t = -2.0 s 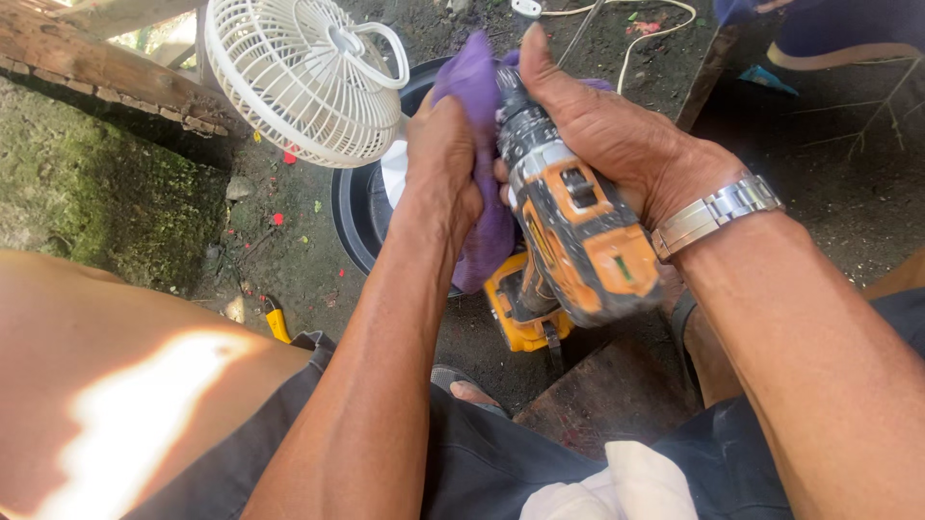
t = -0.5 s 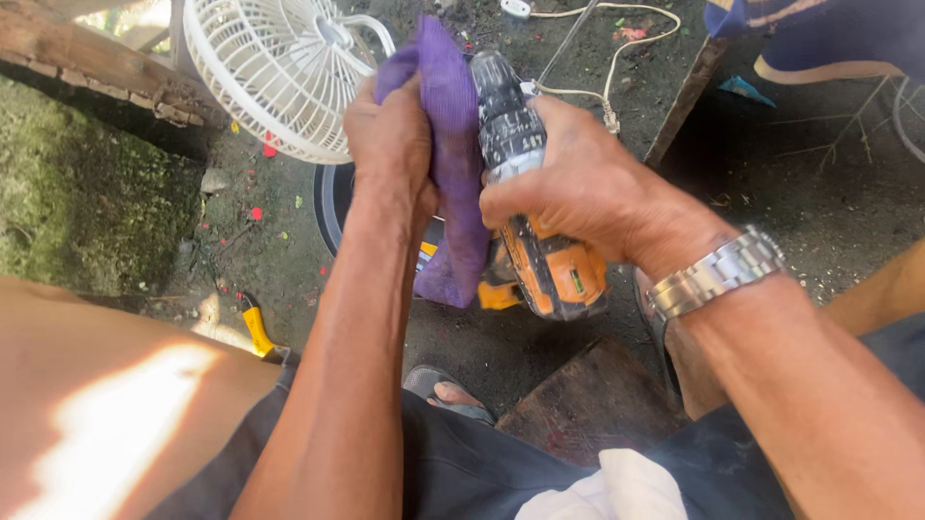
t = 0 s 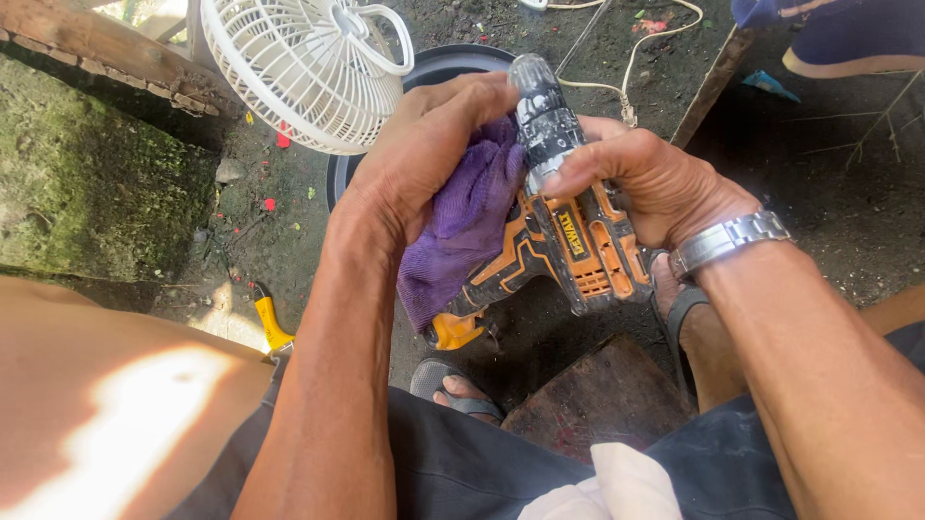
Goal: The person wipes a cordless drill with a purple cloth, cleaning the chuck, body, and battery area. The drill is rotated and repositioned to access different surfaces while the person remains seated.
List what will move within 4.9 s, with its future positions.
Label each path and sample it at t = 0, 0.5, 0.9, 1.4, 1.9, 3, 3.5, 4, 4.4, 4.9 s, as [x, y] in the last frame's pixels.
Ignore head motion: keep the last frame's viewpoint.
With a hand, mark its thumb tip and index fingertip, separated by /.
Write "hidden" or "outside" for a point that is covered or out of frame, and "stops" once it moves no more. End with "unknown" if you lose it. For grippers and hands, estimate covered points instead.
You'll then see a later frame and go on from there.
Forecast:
orange and black cordless drill: [574, 217] [587, 223] [585, 222] [585, 223] [586, 225] [595, 226] stops
purple cloth: [465, 220] [489, 227] [493, 228] [493, 228] [495, 228] [502, 231] stops
yellow drill battery pack: [454, 326] [512, 317] stops
left hand: [507, 94]/[526, 92] [530, 141]/[531, 113] [526, 129]/[531, 120] [531, 140]/[532, 119] [534, 133]/[534, 125] [540, 142]/[543, 120] [540, 132]/[541, 117] [545, 139]/[545, 116] [545, 127]/[543, 111] [538, 143]/[542, 114]
right hand: [559, 175]/[520, 152] [552, 198]/[521, 173] [549, 197]/[527, 177] [553, 198]/[526, 174] [548, 200]/[526, 174] [537, 188]/[540, 166] [543, 184]/[543, 160] [541, 184]/[542, 165] stops

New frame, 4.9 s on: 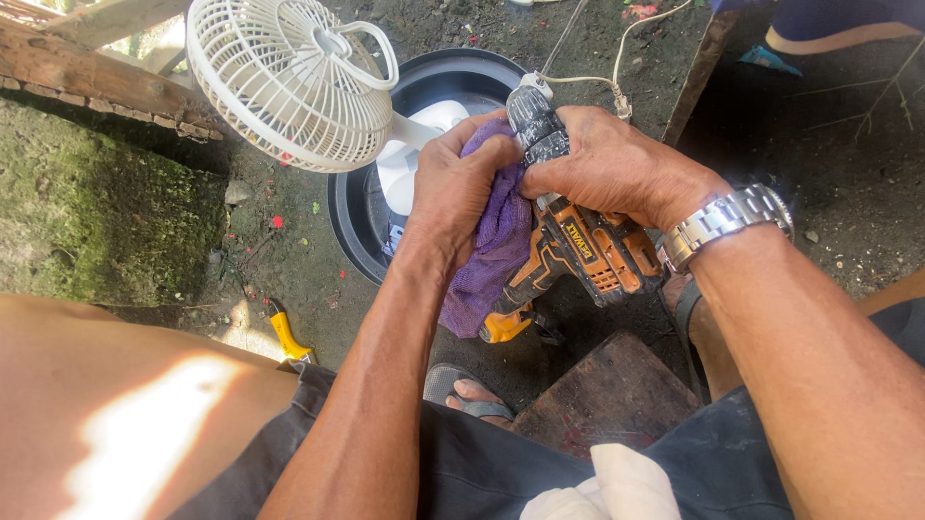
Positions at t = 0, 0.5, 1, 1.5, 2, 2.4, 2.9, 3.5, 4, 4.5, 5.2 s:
orange and black cordless drill: [582, 227] [584, 228] [588, 231] [587, 229] [588, 228] [590, 229] [588, 232] [584, 232] [580, 231] [567, 236] [581, 199]
purple cloth: [493, 235] [495, 234] [498, 234] [500, 234] [504, 234] [502, 236] [492, 243] [496, 240] [507, 205] [491, 216] [447, 241]
yellow drill battery pack: [506, 324] [504, 325] [506, 326] [504, 325] [506, 324] [503, 325] [504, 328] [500, 327] [499, 325] [492, 330] [497, 288]
left hand: [515, 147]/[518, 117] [520, 149]/[521, 121] [534, 149]/[525, 123] [530, 140]/[527, 130] [527, 134]/[523, 130] [531, 137]/[531, 131] [533, 149]/[529, 133] [521, 144]/[524, 135] [545, 125]/[525, 75] [497, 107]/[492, 102] [427, 117]/[410, 120]
right hand: [523, 189]/[524, 172] [528, 188]/[528, 176] [534, 186]/[536, 171] [533, 184]/[534, 171] [532, 186]/[533, 172] [536, 184]/[540, 175] [532, 190]/[536, 176] [531, 192]/[534, 176] [530, 186]/[535, 164] [518, 189]/[532, 174] [526, 135]/[558, 114]

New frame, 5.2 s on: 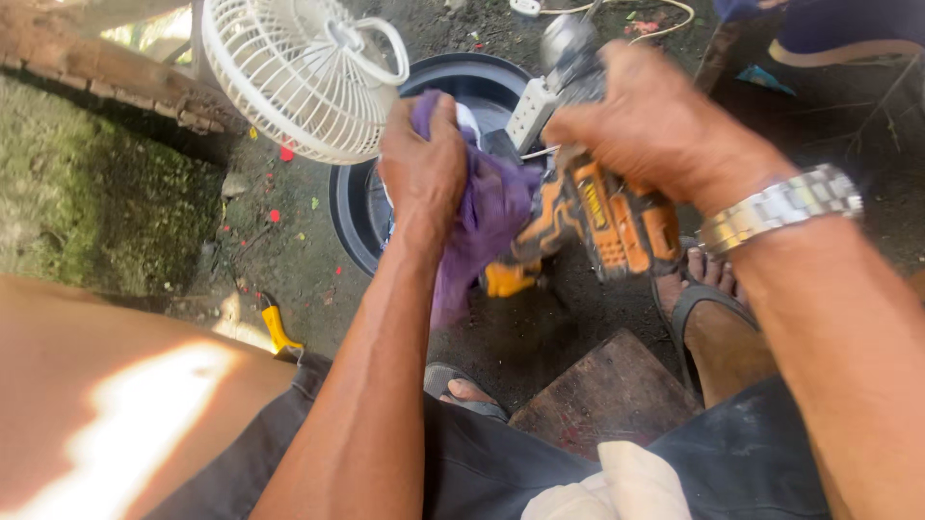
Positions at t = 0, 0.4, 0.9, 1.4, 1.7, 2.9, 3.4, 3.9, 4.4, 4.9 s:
orange and black cordless drill: [600, 191] [643, 131] [623, 144] [464, 88] [430, 53] [411, 50] [441, 78] [483, 87] [465, 92] [470, 101]
purple cloth: [480, 205] [489, 263] [502, 267] stops
yellow drill battery pack: [510, 274] [528, 143] [497, 166] [532, 219] [555, 191] [600, 138] [619, 134] [592, 128] [595, 114] [581, 167]
left hand: [450, 103]/[432, 106] [470, 172]/[456, 163] [469, 173]/[461, 132] [565, 90]/[529, 62] [520, 12]/[508, 46] [513, 12]/[505, 33] outside/[454, 9] [435, 43]/[476, 27] [410, 52]/[454, 33] [417, 60]/[458, 45]
right hand: [550, 122]/[582, 105] [604, 30]/[625, 45] [604, 31]/[622, 56] outside/[596, 25] [590, 76]/[531, 95] [642, 28]/[594, 65] [654, 66]/[569, 85] [608, 77]/[564, 78] [587, 133]/[575, 94] [573, 170]/[581, 162]

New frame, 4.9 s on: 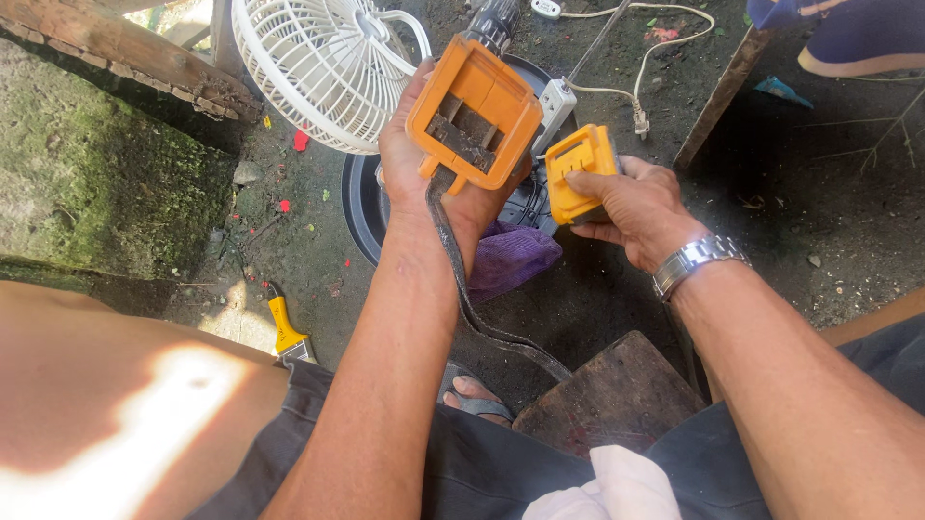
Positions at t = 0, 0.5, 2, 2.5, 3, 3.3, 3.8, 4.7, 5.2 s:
orange and black cordless drill: [474, 108] [500, 116] [577, 138] [609, 155] [573, 220] [580, 228] [569, 217] [540, 229] [556, 235]
purple cloth: [512, 260] [512, 260] [512, 260] [489, 256] [477, 265] [472, 179] [489, 188] [456, 127] [482, 139]
yellow drill battery pack: [581, 175] [564, 200] hidden [524, 185] [524, 185] hidden hidden hidden hidden
left hand: [423, 66]/[464, 52] [453, 66]/[477, 69] [543, 157]/[565, 213] [473, 225]/[456, 227] [477, 211]/[475, 216] [428, 91]/[447, 103] [505, 87]/[498, 42] [441, 17]/[466, 32] [485, 62]/[504, 62]
right hand: [573, 178]/[582, 169] [568, 204]/[588, 183] [617, 41]/[573, 93] [632, 59]/[623, 86] [530, 121]/[530, 151] [520, 115]/[510, 155] [545, 61]/[502, 114] [525, 66]/[477, 101] [561, 65]/[514, 90]

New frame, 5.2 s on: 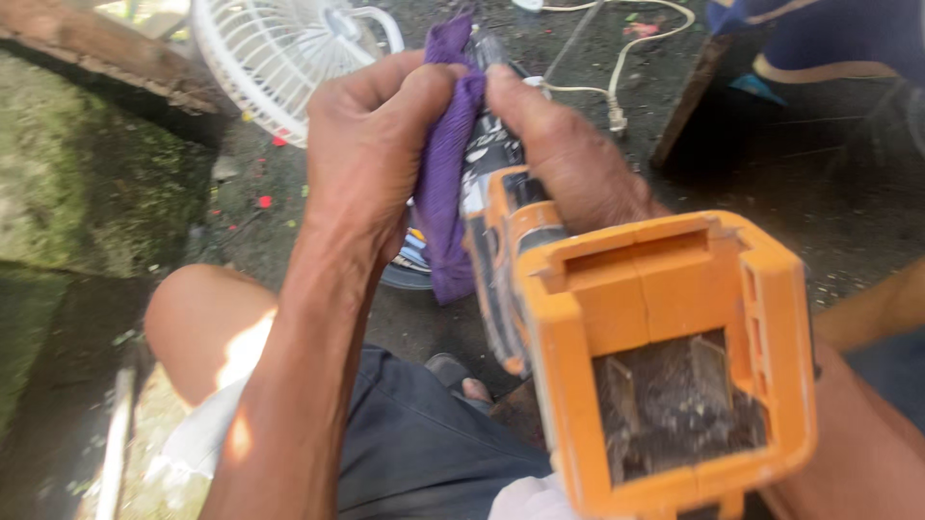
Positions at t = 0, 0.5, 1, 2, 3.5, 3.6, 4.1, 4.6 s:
orange and black cordless drill: [528, 253] [549, 278] [551, 276] [540, 276] [556, 277] [556, 273] [558, 258] [552, 261]
purple cloth: [448, 159] [460, 173] [445, 171] [443, 188] [461, 205] [467, 200] [491, 157] [485, 178]
left hand: [446, 80]/[467, 78] [467, 126]/[478, 120] [427, 49]/[447, 83] [464, 131]/[449, 133] [479, 137]/[467, 147] [472, 123]/[464, 136] [476, 88]/[507, 90] [489, 133]/[484, 125]
right hand: [525, 81]/[480, 105] [519, 99]/[477, 122] [507, 108]/[466, 130] [524, 95]/[479, 119] [530, 88]/[477, 109] [531, 86]/[478, 108] [537, 81]/[473, 103] [525, 133]/[485, 154]

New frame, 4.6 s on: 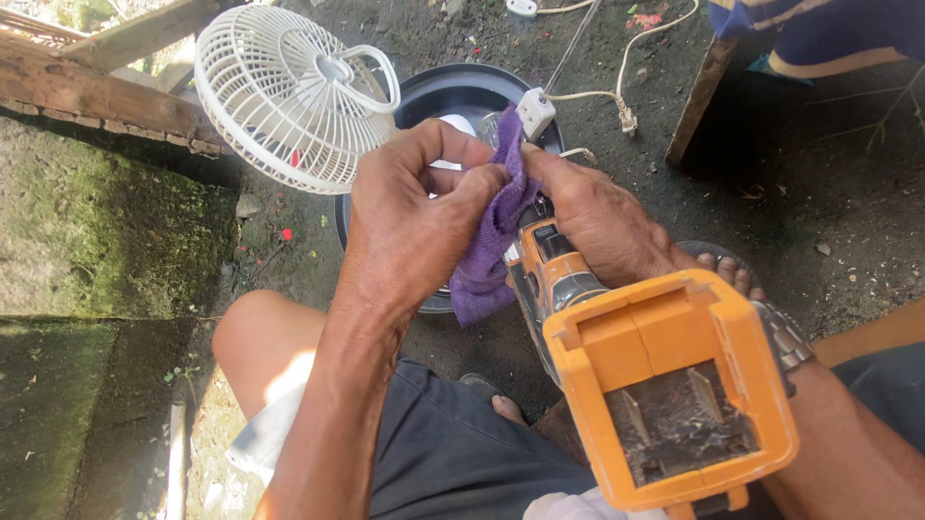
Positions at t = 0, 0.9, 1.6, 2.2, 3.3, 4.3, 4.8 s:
orange and black cordless drill: [571, 289] [555, 272] [566, 271] [559, 276] [573, 273] [569, 291] [552, 302]
purple cloth: [493, 224] [510, 202] [509, 217] [520, 213] [493, 214] [498, 193] [484, 206]
left hand: [494, 176]/[489, 166] [488, 150]/[483, 160] [496, 160]/[493, 168] [504, 160]/[499, 168] [463, 143]/[467, 139] [488, 114]/[512, 119] [497, 138]/[499, 132]
right hand: [532, 166]/[495, 187] [526, 202]/[509, 160] [544, 173]/[534, 165] [547, 180]/[545, 194] [574, 128]/[531, 197] [547, 133]/[514, 173] [507, 209]/[506, 193]

